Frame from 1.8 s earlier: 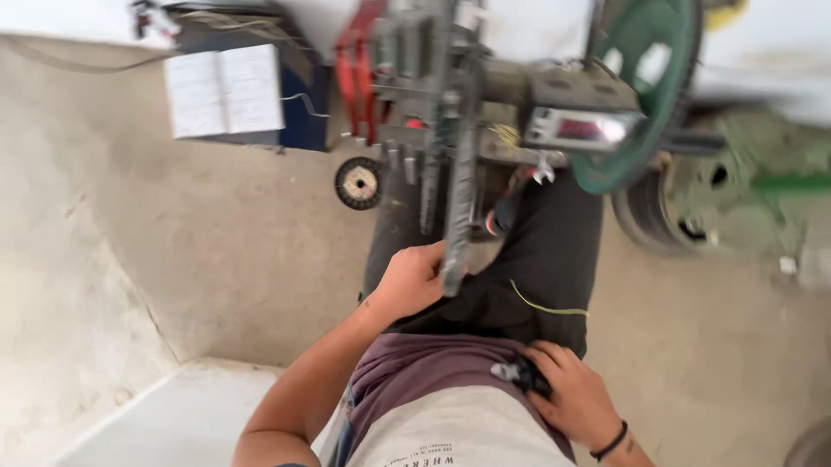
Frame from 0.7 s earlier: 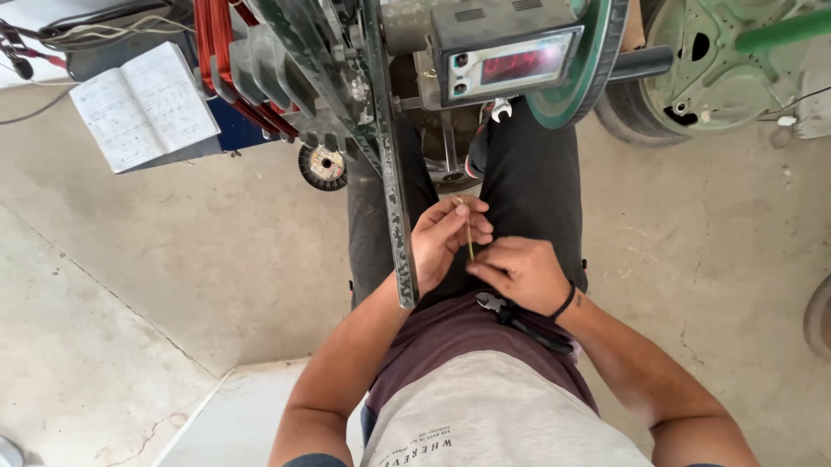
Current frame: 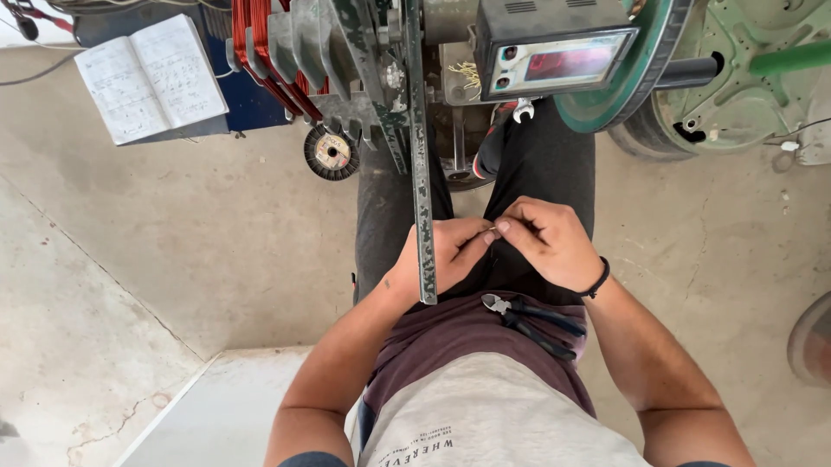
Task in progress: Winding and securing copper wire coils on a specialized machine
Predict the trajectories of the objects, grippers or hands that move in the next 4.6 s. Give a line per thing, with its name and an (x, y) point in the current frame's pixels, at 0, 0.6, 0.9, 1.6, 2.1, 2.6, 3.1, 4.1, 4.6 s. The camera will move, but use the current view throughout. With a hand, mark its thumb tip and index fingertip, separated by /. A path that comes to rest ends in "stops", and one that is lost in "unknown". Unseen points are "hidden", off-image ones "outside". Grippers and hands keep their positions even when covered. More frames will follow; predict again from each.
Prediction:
yellow tying string: (493, 230) (495, 224) (494, 219) (489, 219) (498, 226) (486, 225) (400, 202) (442, 221) (464, 231)
yellow tying string: hidden hidden hidden hidden hidden hidden (515, 201) (556, 217) (570, 208)
left hand: (490, 233)/(495, 232) (488, 220)/(490, 227) (486, 213)/(493, 220) (482, 216)/(488, 215) (485, 228)/(497, 220) (476, 222)/(474, 217) (342, 191)/(340, 187) (441, 225)/(436, 230) (435, 210)/(455, 218)
right hand: (501, 218)/(507, 235) (499, 218)/(500, 223) (506, 221)/(508, 206) (491, 223)/(494, 217) (496, 228)/(499, 227) (494, 228)/(499, 226) (580, 199)/(582, 204) (593, 225)/(595, 224) (487, 249)/(498, 223)

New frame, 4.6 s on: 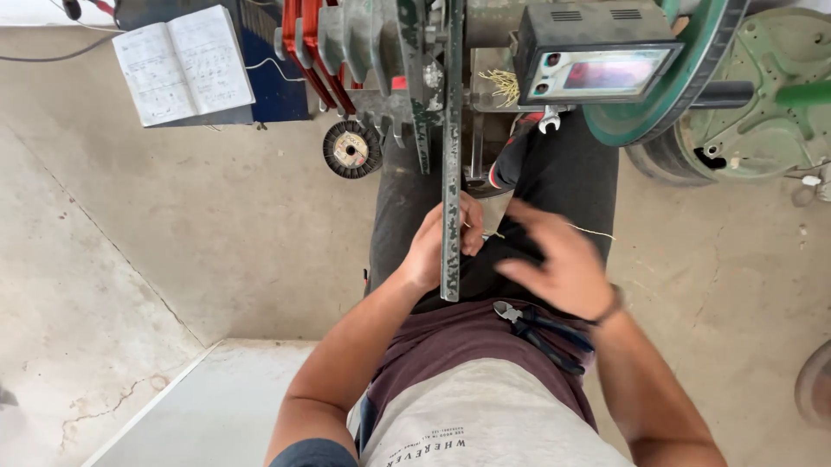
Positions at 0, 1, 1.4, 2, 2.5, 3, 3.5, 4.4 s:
yellow tying string: (483, 233) (360, 237) (342, 208) (308, 150) (269, 84) (254, 88) (309, 92) (291, 99)
left hand: (458, 210)/(477, 220) (312, 230)/(338, 237) (365, 232)/(370, 207) (258, 109)/(263, 115) (269, 61)/(266, 83) (247, 34)/(273, 78) (286, 101)/(301, 89) (299, 140)/(303, 116)
right hand: (507, 253)/(519, 227) (385, 233)/(394, 234) (382, 242)/(401, 237) (463, 201)/(462, 195) (427, 212)/(440, 194) (266, 79)/(287, 99) (313, 96)/(340, 110) (309, 119)/(343, 128)

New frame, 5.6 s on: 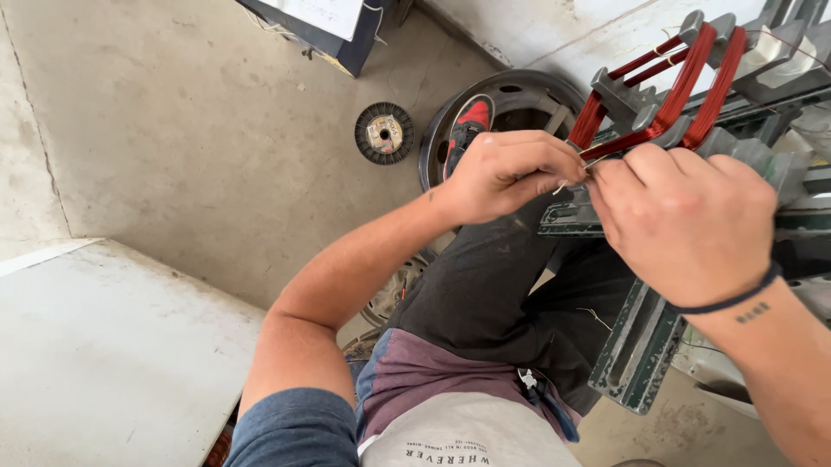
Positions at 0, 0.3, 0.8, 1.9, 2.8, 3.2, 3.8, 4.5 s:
yellow tying string: (584, 167) (582, 158) (594, 158) (609, 155) (597, 153) (600, 156) (604, 159) (613, 145)
yellow tying string: (595, 315) (595, 315) (595, 315) (595, 315) (595, 315) (595, 315) (595, 315) (648, 330)
left hand: (571, 180)/(580, 176) (549, 185)/(578, 177) (569, 141)/(573, 145) (594, 178)/(601, 175) (581, 169)/(586, 168) (567, 178)/(579, 179) (576, 150)/(575, 143) (569, 293)/(569, 295)
right hand: (602, 161)/(630, 196) (603, 135)/(623, 167) (650, 189)/(644, 242) (628, 177)/(628, 147) (608, 167)/(618, 184) (613, 149)/(597, 133) (664, 195)/(667, 250) (678, 364)/(683, 356)

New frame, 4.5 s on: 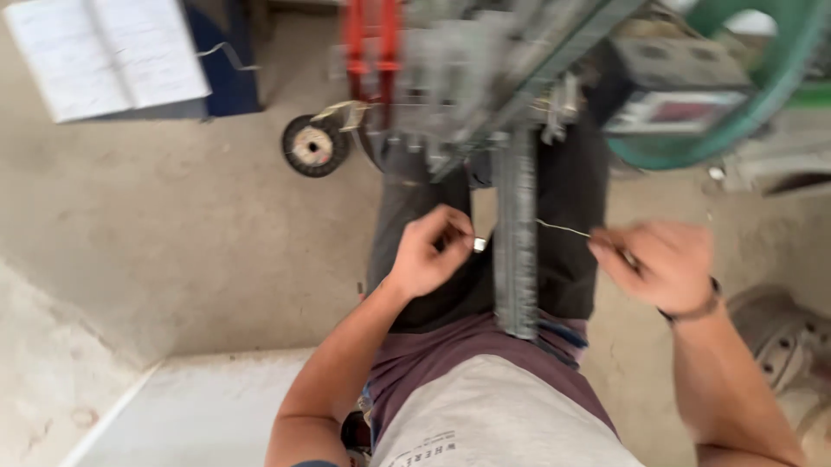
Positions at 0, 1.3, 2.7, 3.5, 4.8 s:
yellow tying string: (558, 227) (357, 128) (371, 140) (362, 135) (356, 132)
left hand: (466, 234)/(465, 236) (363, 150)/(355, 141) (371, 150)/(364, 136) (348, 137)/(335, 127) (387, 140)/(367, 116)
right hand: (597, 246)/(602, 234) (449, 214)/(461, 218) (449, 238)/(452, 231) (450, 245)/(452, 237) (451, 250)/(452, 239)

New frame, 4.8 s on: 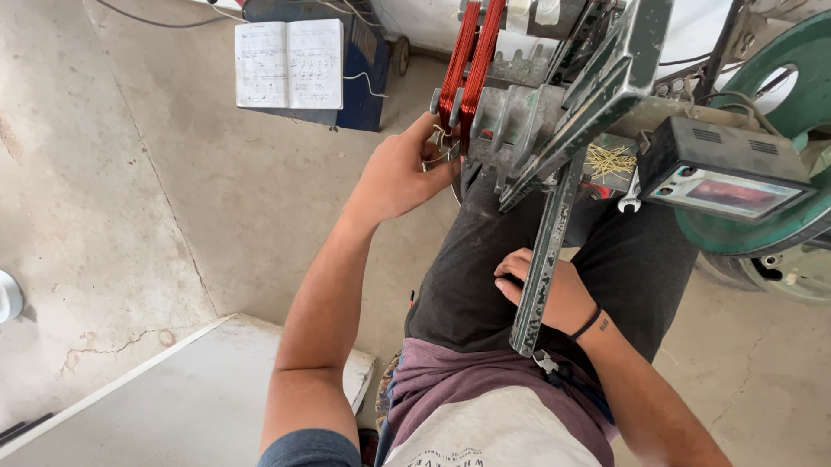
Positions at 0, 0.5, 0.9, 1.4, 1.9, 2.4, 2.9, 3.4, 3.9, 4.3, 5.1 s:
yellow tying string: (439, 157) (445, 149) (448, 150) (451, 152) (455, 154) (452, 160) (446, 166) (430, 178) (427, 164) (430, 160) (443, 168)
left hand: (459, 167)/(449, 145) (429, 161)/(460, 161) (422, 168)/(448, 165) (416, 163)/(435, 143) (411, 192)/(416, 196) (467, 217)/(470, 217) (432, 194)/(447, 195) (432, 197)/(446, 190) (424, 192)/(433, 185) (422, 187)/(425, 187) (426, 181)/(428, 184)
right hand: (496, 282)/(500, 273) (526, 411)/(505, 376) (474, 197)/(467, 202) (436, 174)/(457, 192) (481, 174)/(516, 217) (486, 177)/(512, 218) (463, 184)/(494, 213) (458, 160)/(421, 150) (432, 164)/(454, 186) (448, 153)/(468, 188) (493, 180)/(494, 218)

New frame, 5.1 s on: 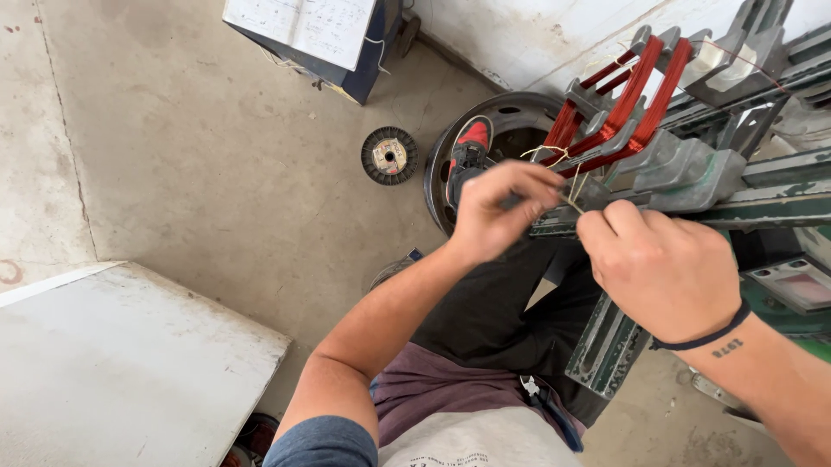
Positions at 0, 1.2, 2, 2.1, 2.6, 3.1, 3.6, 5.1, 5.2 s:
dark-handled cutting pliers: (548, 405) (548, 405) (548, 405) (548, 405) (548, 405) (548, 405) (548, 405) (557, 409) (573, 411)
yellow tying string: (549, 153) (549, 153) (549, 153) (549, 153) (549, 153) (549, 153) (549, 153) (566, 165) (565, 163)
yellow tying string: (574, 188) (581, 181) (572, 175) (572, 176) (577, 183) (584, 171) (579, 168) (585, 178) (584, 175)
left hand: (551, 196)/(550, 199) (561, 201)/(575, 204) (543, 200)/(547, 200) (538, 205)/(547, 201) (550, 218)/(559, 215) (532, 178)/(538, 178) (588, 184)/(582, 130) (598, 194)/(572, 204) (589, 184)/(561, 210)
right hand: (626, 216)/(618, 254) (592, 205)/(599, 192) (575, 180)/(585, 200) (573, 173)/(568, 157) (600, 206)/(601, 231) (662, 190)/(657, 251) (631, 369)/(635, 352) (543, 425)/(554, 398) (562, 421)/(557, 395)

